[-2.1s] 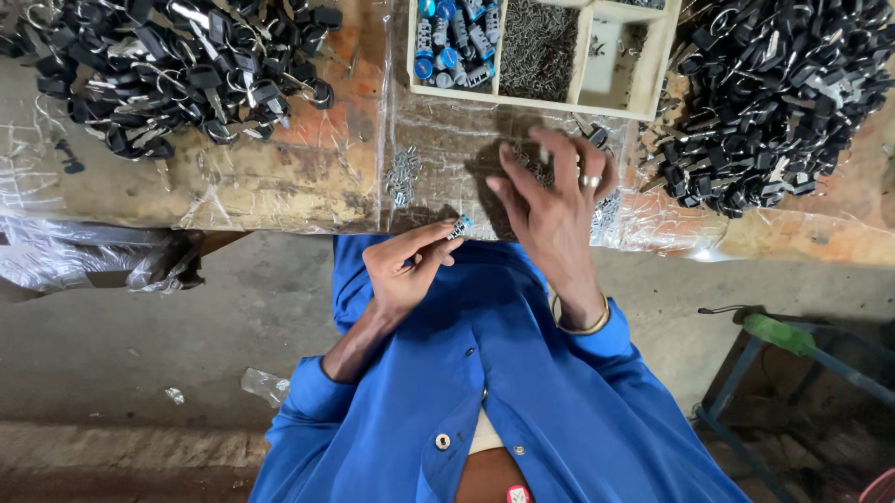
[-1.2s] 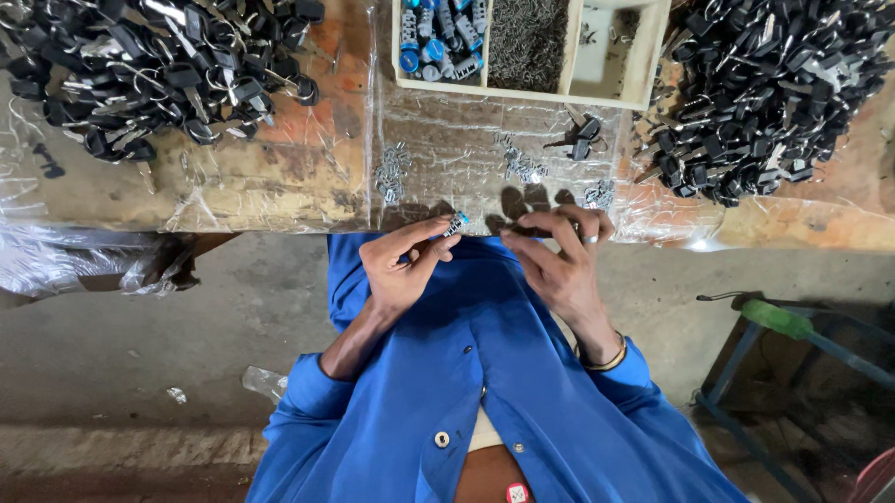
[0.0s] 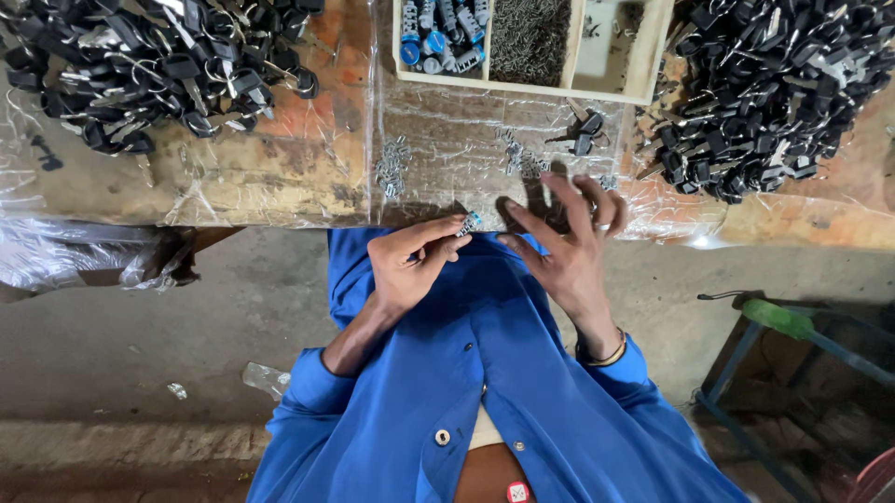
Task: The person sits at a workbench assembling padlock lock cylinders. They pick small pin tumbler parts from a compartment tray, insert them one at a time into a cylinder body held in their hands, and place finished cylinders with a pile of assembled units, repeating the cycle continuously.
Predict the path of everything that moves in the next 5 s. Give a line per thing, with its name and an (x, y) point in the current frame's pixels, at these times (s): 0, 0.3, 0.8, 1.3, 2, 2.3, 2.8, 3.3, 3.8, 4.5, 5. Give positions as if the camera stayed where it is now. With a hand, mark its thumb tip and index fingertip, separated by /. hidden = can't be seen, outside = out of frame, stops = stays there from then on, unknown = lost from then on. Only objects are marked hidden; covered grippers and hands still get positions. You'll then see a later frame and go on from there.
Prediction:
blue-capped metal lock cylinder: (468, 224) (469, 226) (469, 223) (474, 222) (467, 220) (479, 229) (466, 223) (472, 226) (480, 237) (487, 244) (499, 245)
left hand: (454, 239)/(455, 223) (460, 245)/(456, 223) (462, 240)/(456, 221) (462, 237)/(462, 221) (456, 234)/(456, 219) (470, 242)/(470, 226) (459, 241)/(451, 225) (466, 244)/(456, 229) (473, 254)/(466, 236) (478, 259)/(472, 243) (485, 257)/(485, 245)
right hand: (505, 242)/(516, 212) (501, 253)/(506, 246) (486, 234)/(490, 225) (484, 232)/(495, 219) (475, 228)/(475, 215) (488, 241)/(488, 228) (497, 204)/(507, 164) (491, 212)/(516, 150) (522, 267)/(519, 258) (494, 261)/(513, 237) (596, 231)/(610, 213)

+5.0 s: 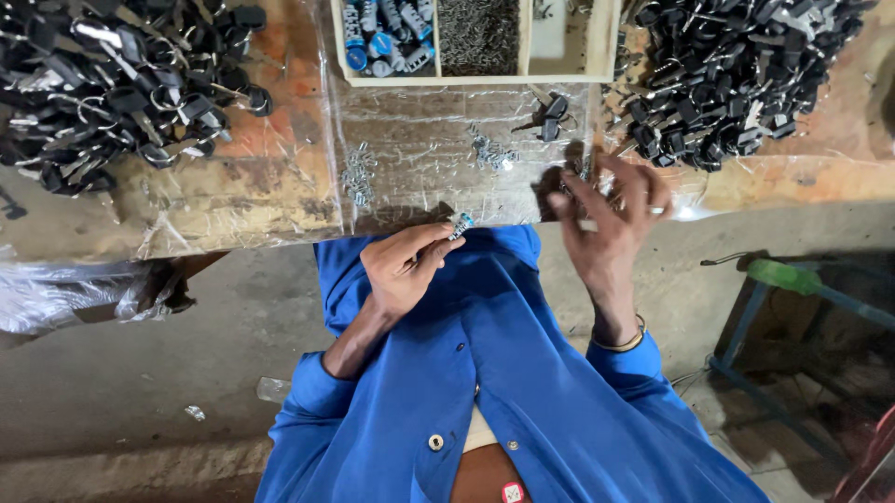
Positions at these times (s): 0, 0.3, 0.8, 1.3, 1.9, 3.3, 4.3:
blue-capped metal lock cylinder: (460, 225) (459, 224) (459, 224) (460, 223) (463, 221) (479, 209) (484, 205)
left hand: (448, 239)/(446, 226) (454, 240)/(443, 221) (455, 239)/(445, 221) (456, 240)/(447, 222) (459, 236)/(450, 220) (470, 227)/(467, 214) (476, 221)/(472, 207)
right hand: (557, 201)/(567, 179) (526, 225)/(571, 175) (525, 241)/(548, 200) (532, 232)/(563, 192) (523, 229)/(523, 227) (487, 228)/(494, 218) (498, 215)/(507, 205)

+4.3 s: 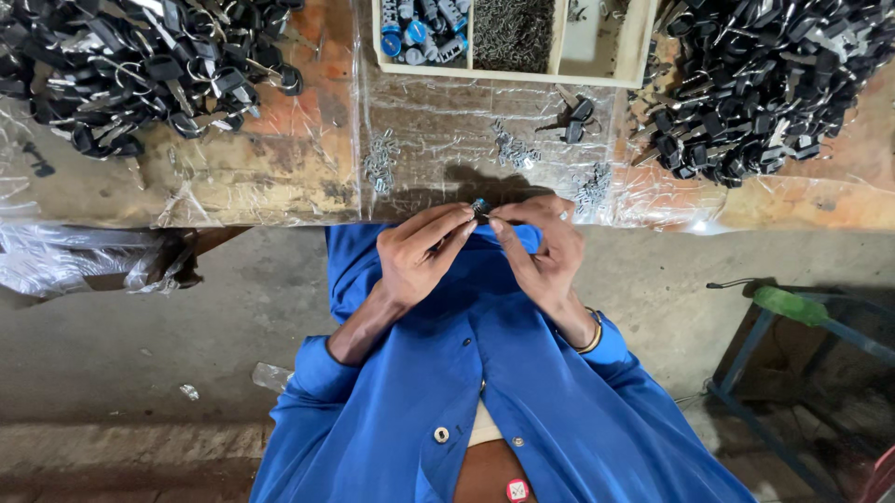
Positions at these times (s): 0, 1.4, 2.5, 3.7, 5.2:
blue-capped metal lock cylinder: (480, 210) (479, 231) hidden hidden hidden
black-headed keys on a ring: (575, 119) (630, 203) hidden hidden hidden
left hand: (470, 227)/(466, 211) (472, 232)/(436, 238) (463, 211)/(456, 198) (440, 19)/(436, 2) (471, 28)/(468, 6)
right hand: (495, 222)/(506, 212) (615, 210)/(646, 189) unknown

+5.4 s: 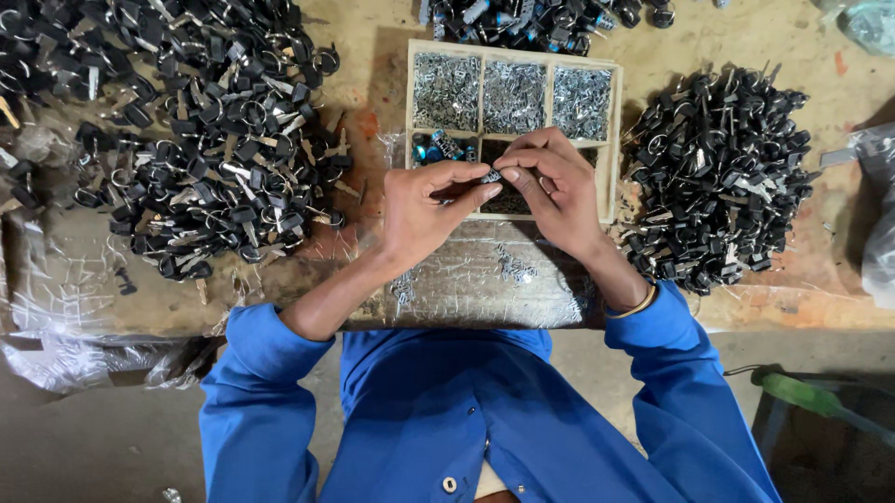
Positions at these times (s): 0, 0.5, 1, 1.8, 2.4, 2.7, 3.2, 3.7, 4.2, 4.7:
blue-capped metal lock cylinder: (491, 177) (492, 184) (496, 180) (495, 177) (490, 183) (486, 183) (491, 166) (503, 155) (504, 153) (494, 189)
left hand: (489, 189)/(484, 166) (491, 192)/(483, 177) (488, 193)/(484, 175) (489, 190)/(484, 171) (488, 190)/(484, 173) (488, 190)/(483, 174) (487, 179)/(482, 161) (507, 165)/(502, 145) (512, 158)/(510, 142) (500, 196)/(494, 178)
right hand: (506, 174)/(501, 163) (505, 183)/(498, 175) (516, 180)/(507, 161) (505, 190)/(508, 174) (505, 183)/(502, 173) (502, 187)/(497, 175) (500, 171)/(493, 147) (499, 161)/(502, 139) (504, 165)/(509, 146) (492, 193)/(496, 175)

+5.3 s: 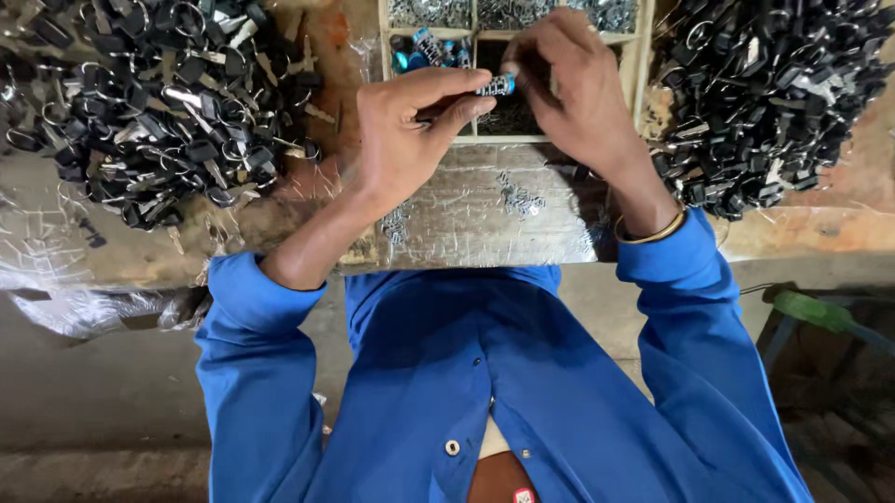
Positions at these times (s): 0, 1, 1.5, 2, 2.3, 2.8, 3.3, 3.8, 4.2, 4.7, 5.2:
left hand: (483, 102)/(481, 73) (486, 101)/(482, 80) (486, 101)/(479, 81) (489, 104)/(482, 86) (488, 101)/(482, 80) (487, 102)/(480, 84) (485, 101)/(479, 84) (487, 102)/(479, 88) (485, 104)/(482, 88) (488, 110)/(481, 94) (479, 116)/(472, 96)
right hand: (518, 68)/(524, 63) (514, 77)/(517, 63) (506, 82)/(496, 71) (506, 91)/(501, 73) (513, 83)/(507, 66) (522, 74)/(516, 60) (530, 59)/(531, 50) (515, 78)/(506, 66) (516, 88)/(507, 73) (538, 90)/(504, 63) (589, 182)/(592, 164)

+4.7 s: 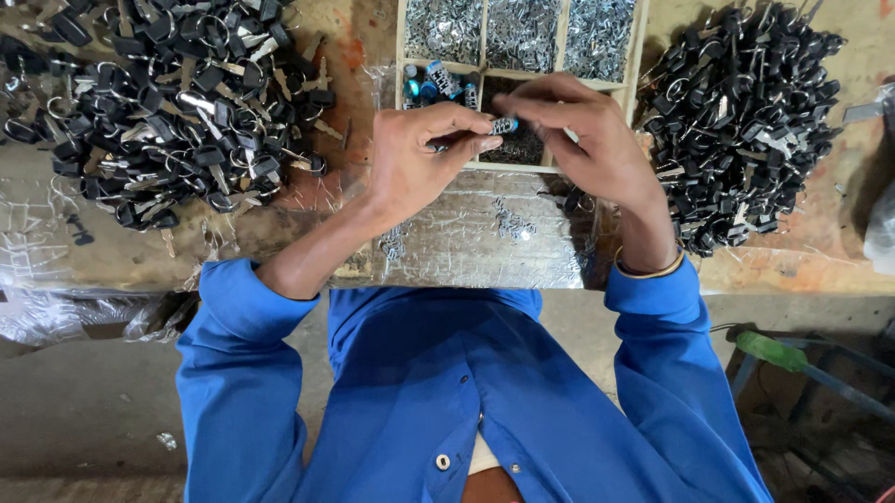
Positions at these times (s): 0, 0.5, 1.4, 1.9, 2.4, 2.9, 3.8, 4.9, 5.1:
blue-capped metal lock cylinder: (502, 126) (495, 129) (454, 303) (459, 299) (458, 301) (449, 297) (453, 294) (432, 299) (456, 301)
left hand: (490, 138)/(485, 125) (483, 143)/(478, 125) (445, 316)/(441, 296) (454, 312)/(447, 296) (451, 314)/(444, 300) (445, 311)/(435, 296) (449, 310)/(440, 294) (425, 317)/(417, 304) (448, 318)/(443, 303)
right hand: (535, 125)/(508, 99) (575, 210)/(578, 194) (536, 316)/(532, 308) (483, 308)/(484, 294) (486, 304)/(494, 279) (486, 317)/(497, 296) (471, 306)/(470, 296) (472, 322)/(468, 310) (493, 310)/(495, 300)

